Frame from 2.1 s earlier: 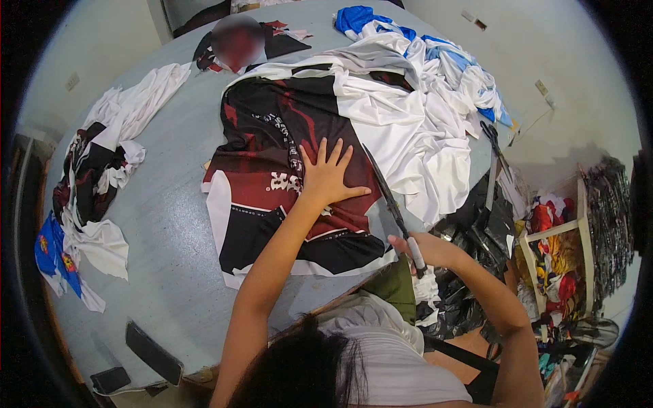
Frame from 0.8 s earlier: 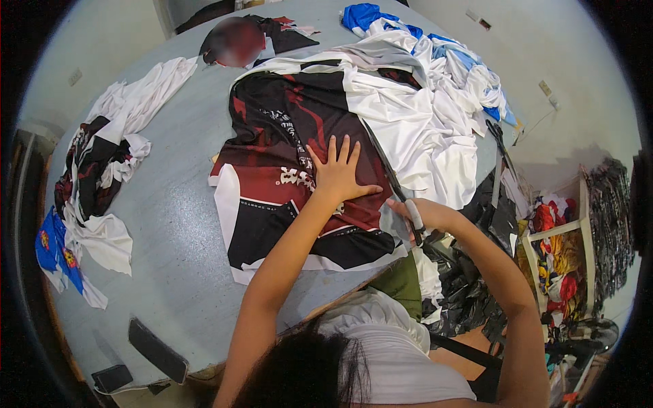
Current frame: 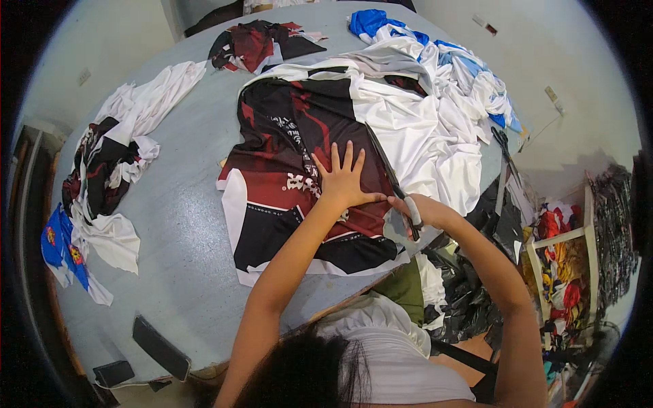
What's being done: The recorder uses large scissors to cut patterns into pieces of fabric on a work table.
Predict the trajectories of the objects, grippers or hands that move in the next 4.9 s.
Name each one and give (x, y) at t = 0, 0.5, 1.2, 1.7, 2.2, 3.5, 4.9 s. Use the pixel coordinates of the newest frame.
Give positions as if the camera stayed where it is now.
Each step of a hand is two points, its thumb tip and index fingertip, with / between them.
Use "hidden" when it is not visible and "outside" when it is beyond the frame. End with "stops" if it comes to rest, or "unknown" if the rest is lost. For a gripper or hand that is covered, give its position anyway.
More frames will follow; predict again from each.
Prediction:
large black scissors with white-wrapped handle: (394, 183) (421, 243) (392, 228) (389, 233) (390, 235) (383, 220) (376, 199)
black and red printed jersey fabric with white margins: (311, 152) (315, 186) (317, 186) hidden hidden (315, 185) hidden
left hand: (381, 202)/(361, 150) (373, 244)/(363, 213) (362, 190)/(354, 149) unknown
right hand: (392, 219)/(390, 206) (426, 270)/(437, 289) (387, 243)/(405, 279) (382, 249)/(396, 272) (383, 257)/(394, 269) (374, 246)/(378, 244) (366, 243)/(372, 218)

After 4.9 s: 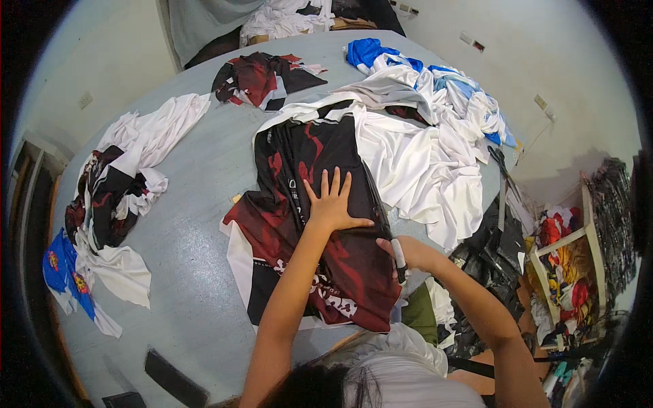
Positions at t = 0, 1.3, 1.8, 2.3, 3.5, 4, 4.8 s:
large black scissors with white-wrapped handle: (387, 228) (411, 240) (423, 263) (424, 268) (439, 261) (421, 262) (400, 251)
black and red printed jersey fabric with white margins: hidden (320, 230) (319, 256) (302, 231) (301, 243) (307, 252) (298, 267)
right hand: (380, 271)/(383, 247) (423, 260)/(411, 278) (430, 285)/(425, 304) (440, 284)/(433, 303) (450, 301)/(447, 301) (434, 289)/(436, 292) (418, 276)/(429, 280)

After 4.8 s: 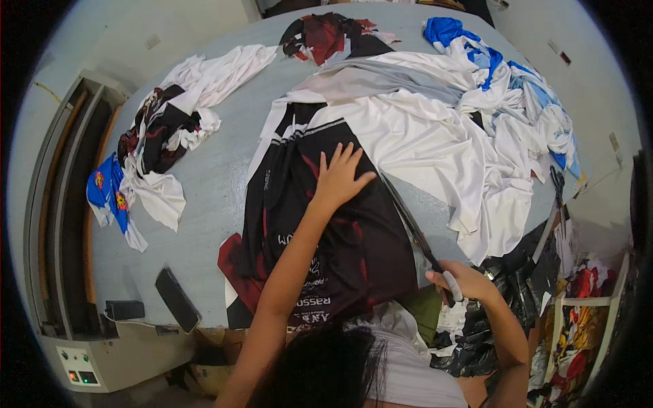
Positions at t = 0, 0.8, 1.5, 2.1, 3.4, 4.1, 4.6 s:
large black scissors with white-wrapped handle: (421, 243) (414, 231) (412, 231) (409, 234) (398, 208) (392, 197) (388, 190)
left hand: (370, 177)/(356, 149) (378, 196)/(356, 150) unknown
right hand: (428, 275)/(441, 284) (420, 258)/(435, 273) (413, 263)/(434, 272) (407, 263)/(428, 276) (395, 230)/(420, 247) (388, 217)/(410, 235) (380, 208)/(409, 234)

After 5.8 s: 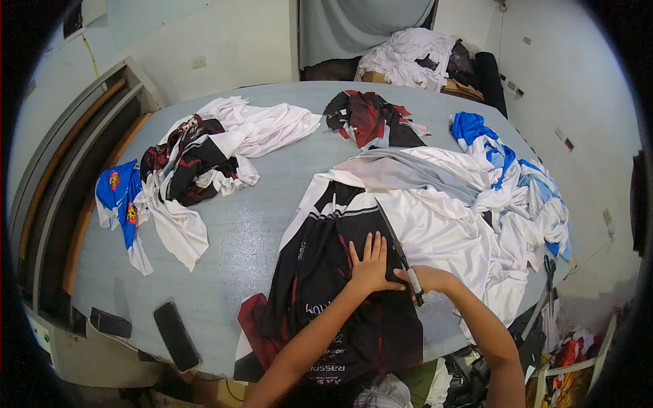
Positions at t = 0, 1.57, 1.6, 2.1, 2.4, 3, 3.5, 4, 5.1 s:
large black scissors with white-wrapped handle: (403, 257) (464, 350) (465, 348) (462, 264) (474, 291) (436, 350) (423, 350) (422, 344) (426, 341)
black and red printed jersey fabric with white margins: (345, 289) (371, 222) (371, 222) (321, 221) (333, 227) (336, 246) (329, 249) (326, 246) (320, 246)
left hand: (402, 291)/(381, 239) (388, 233)/(396, 203) (366, 238)/(381, 207) (400, 231)/(401, 213) (440, 276)/(443, 252) (354, 302)/(338, 261) (394, 308)/(398, 282) (401, 319)/(391, 269) (396, 316)/(373, 263)
right hand: (394, 273)/(412, 290) (480, 376)/(477, 386) (480, 375)/(478, 385) (460, 295)/(461, 301) (470, 321)/(469, 325) (449, 385)/(445, 383) (433, 393)/(437, 393) (432, 393)/(440, 393) (436, 381)/(447, 377)

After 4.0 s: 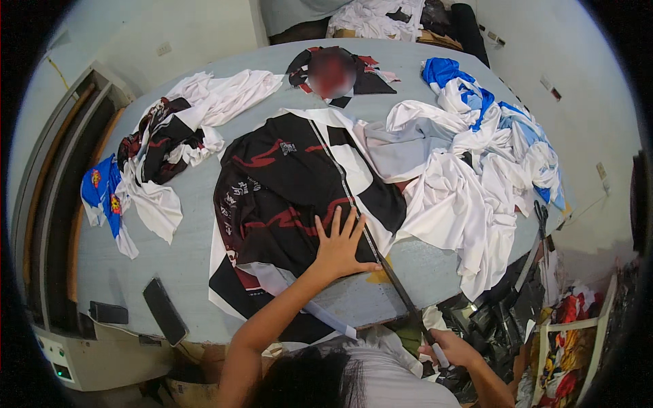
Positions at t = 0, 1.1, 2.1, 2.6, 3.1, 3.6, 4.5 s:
large black scissors with white-wrapped handle: (404, 296) (408, 292) (405, 294) (403, 295) (402, 295) (397, 288) (391, 278)
left hand: (378, 269)/(362, 217) (372, 266)/(342, 212) (372, 265)/(342, 212) unknown
right hand: (419, 350)/(429, 350) (422, 337)/(435, 332) (416, 336)/(427, 334) (407, 337)/(419, 331) (408, 335)/(421, 330) (400, 329)/(419, 328) (395, 314)/(416, 320)

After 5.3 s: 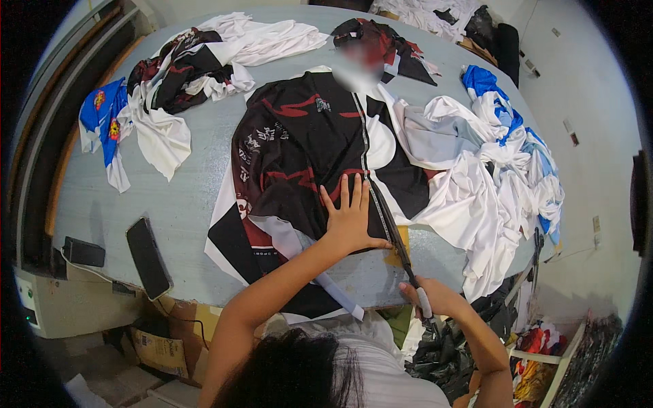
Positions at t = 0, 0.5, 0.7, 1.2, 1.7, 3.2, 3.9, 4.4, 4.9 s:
large black scissors with white-wrapped handle: (402, 254) (401, 254) (407, 270) (462, 219) (402, 157) (424, 146) (413, 246) (391, 259) (391, 255)
black and red printed jersey fabric with white margins: (308, 158) (309, 159) (308, 160) (317, 172) (303, 162) (300, 159) stops
left hand: (387, 247)/(363, 182) (380, 221)/(364, 182) (371, 213)/(369, 177) (364, 122)/(361, 119) (338, 97)/(330, 87) (306, 120)/(301, 108) (371, 218)/(367, 195) (366, 227)/(355, 179) (367, 223)/(359, 183)
right hand: (400, 286)/(413, 294) (402, 284)/(410, 294) (418, 306)/(424, 322) (477, 272)/(450, 270) (411, 164)/(403, 179) (418, 161)/(411, 171) (409, 288)/(409, 294) (393, 300)/(396, 311) (407, 299)/(392, 303)

